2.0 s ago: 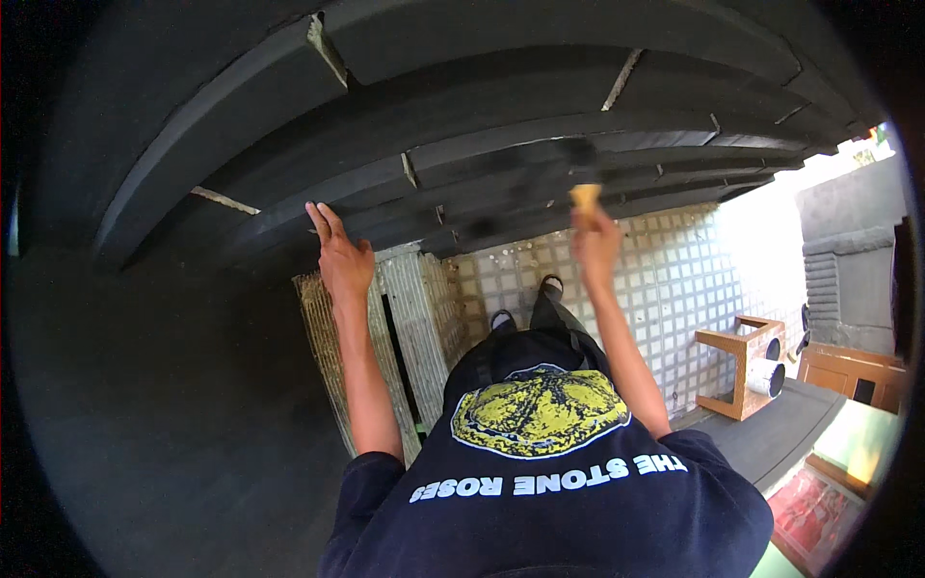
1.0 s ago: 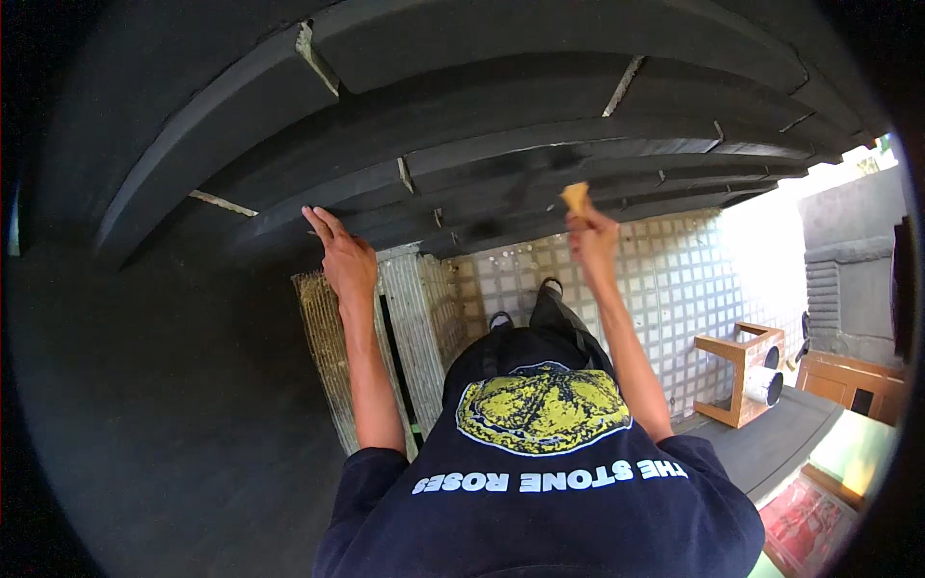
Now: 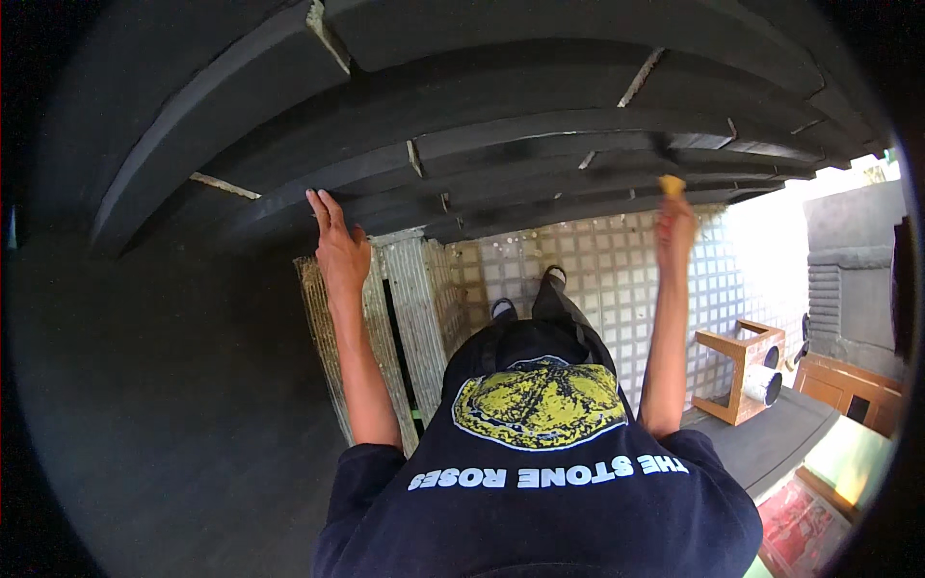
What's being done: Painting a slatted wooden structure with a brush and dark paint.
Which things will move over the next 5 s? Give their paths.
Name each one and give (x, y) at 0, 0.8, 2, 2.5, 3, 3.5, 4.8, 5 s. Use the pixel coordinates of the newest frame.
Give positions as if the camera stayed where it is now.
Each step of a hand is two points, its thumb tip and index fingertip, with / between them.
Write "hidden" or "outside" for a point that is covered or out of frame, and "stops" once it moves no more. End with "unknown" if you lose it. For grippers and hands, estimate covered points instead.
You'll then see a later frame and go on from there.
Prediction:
paintbrush with wooden handle: (671, 182) (610, 181) (552, 180) (467, 195) (532, 168) (513, 195) (457, 200) (491, 177)
right hand: (666, 200)/(659, 191) (591, 204)/(585, 205) (552, 209)/(557, 183) (477, 235)/(475, 198) (554, 187)/(550, 170) (527, 225)/(525, 201) (482, 230)/(473, 208) (513, 214)/(505, 199)

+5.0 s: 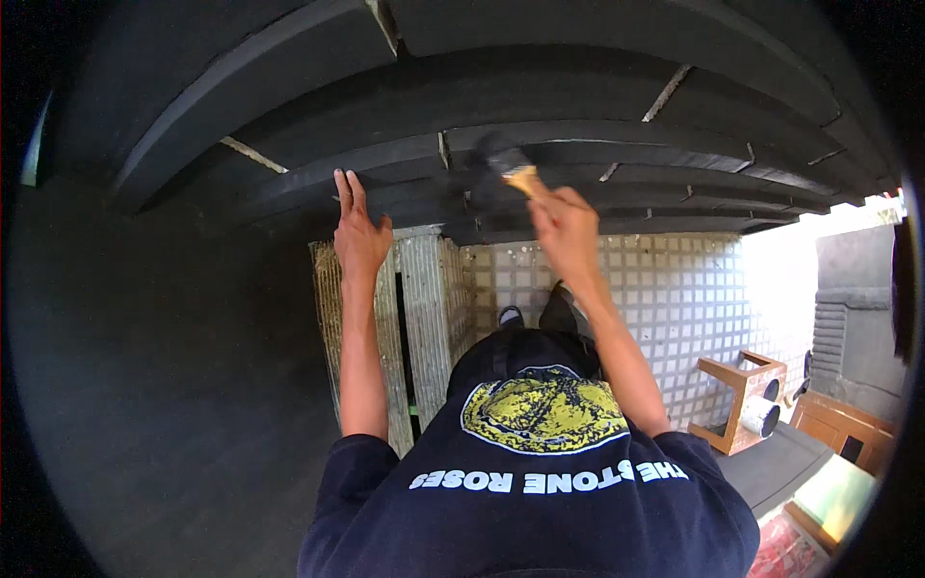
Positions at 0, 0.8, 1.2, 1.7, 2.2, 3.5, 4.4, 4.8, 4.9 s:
paintbrush with wooden handle: (520, 176) (457, 201) (656, 204) (466, 202) (489, 187) (572, 192) (551, 194) (468, 201) (437, 215)
right hand: (537, 215)/(531, 199) (488, 234)/(480, 216) (646, 231)/(659, 211) (487, 230)/(481, 200) (512, 223)/(506, 190) (575, 222)/(575, 195) (549, 223)/(557, 201) (472, 233)/(471, 214) (454, 243)/(450, 220)

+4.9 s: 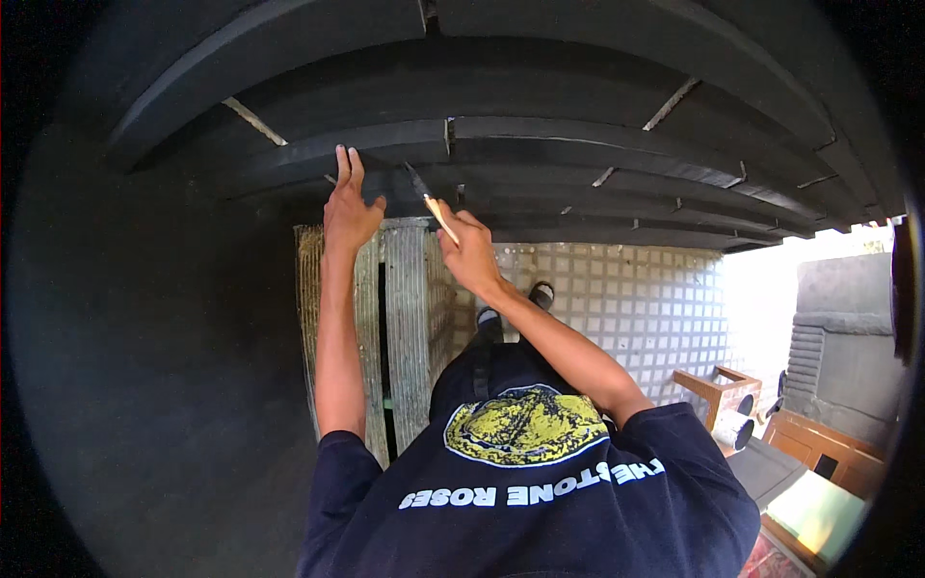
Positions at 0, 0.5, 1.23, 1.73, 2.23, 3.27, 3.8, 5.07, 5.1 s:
paintbrush with wooden handle: (431, 204) (519, 205) (501, 203) (447, 201) (474, 204) (478, 196) stops
right hand: (446, 233)/(443, 209) (527, 228)/(531, 201) (510, 216)/(511, 193) (455, 222)/(455, 200) (477, 218)/(479, 191) (492, 217)/(489, 197) (474, 223)/(481, 193) stops

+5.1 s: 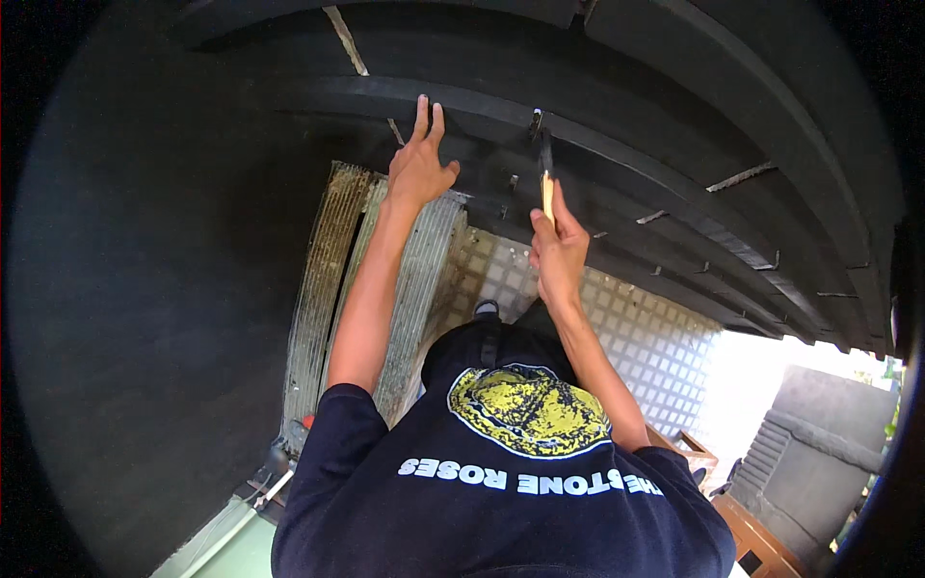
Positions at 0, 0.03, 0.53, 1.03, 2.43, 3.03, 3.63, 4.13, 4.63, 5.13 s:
paintbrush with wooden handle: (546, 184) (544, 189) (568, 180) (519, 167) (519, 186) (605, 194) (656, 236) (576, 181) (490, 177) (668, 233)
right hand: (533, 214)/(547, 184) (532, 216)/(544, 187) (567, 208)/(568, 186) (518, 200)/(528, 179) (526, 211)/(533, 196) (590, 213)/(599, 193) (639, 251)/(636, 240) (580, 207)/(574, 194) (506, 203)/(500, 194) (654, 245)/(651, 237)

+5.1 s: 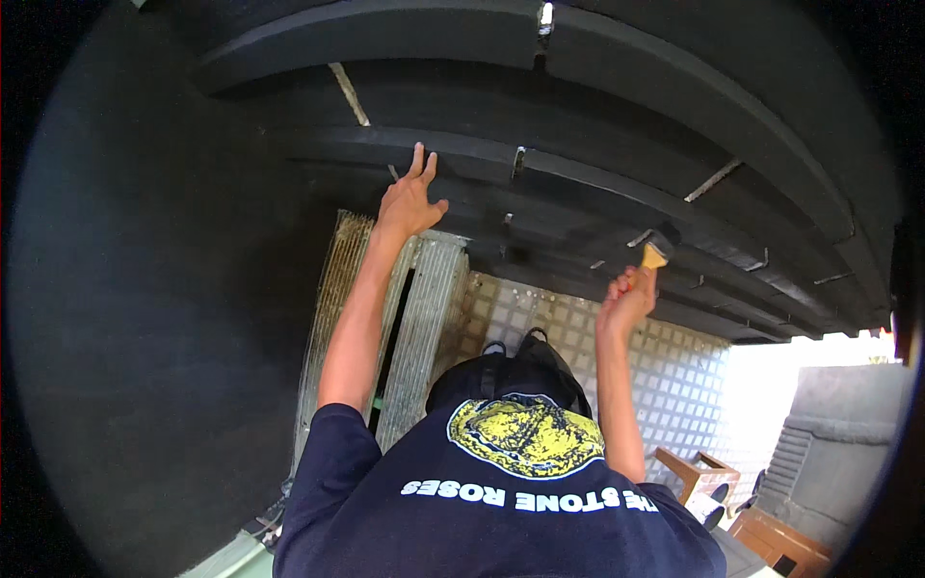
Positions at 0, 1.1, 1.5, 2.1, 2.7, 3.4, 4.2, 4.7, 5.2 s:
paintbrush with wooden handle: (655, 254) (498, 232) (625, 264) (590, 238) (511, 224) (607, 232) (682, 265) (664, 258) (568, 252)
left hand: (441, 205)/(431, 156) (441, 209)/(433, 157) (441, 209)/(433, 158) (436, 210)/(431, 159) (441, 210)/(430, 158) (440, 187)/(437, 141) (434, 180)/(435, 152) (430, 186)/(431, 152) (425, 197)/(422, 150)
right hand: (643, 268)/(639, 260) (507, 258)/(506, 240) (607, 278)/(624, 261) (588, 259)/(603, 236) (511, 253)/(521, 228) (594, 261)/(605, 241) (664, 282)/(670, 270) (660, 282)/(676, 264) (573, 285)/(578, 263)

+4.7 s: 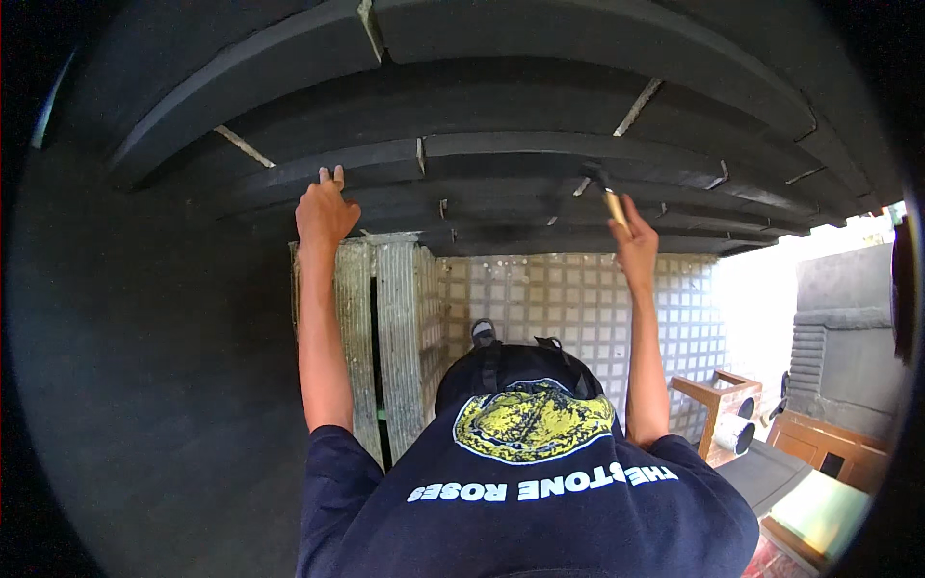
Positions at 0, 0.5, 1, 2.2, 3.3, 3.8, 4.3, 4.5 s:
paintbrush with wooden handle: (611, 198) (506, 221) (540, 205) (576, 398) (632, 451) (567, 436) (691, 412) (736, 409)
left hand: (348, 202)/(341, 167) (349, 213)/(333, 169) (358, 219)/(339, 170) (454, 293)/(453, 267) (565, 255)/(560, 253) (698, 272)/(693, 273) (752, 292)/(751, 291) (770, 302)/(767, 297)
right hand: (614, 224)/(627, 200) (521, 253)/(520, 229) (519, 233)/(539, 203) (581, 406)/(570, 414) (627, 457)/(624, 461) (568, 447)/(564, 446) (692, 415)/(686, 416) (737, 407)/(735, 411)

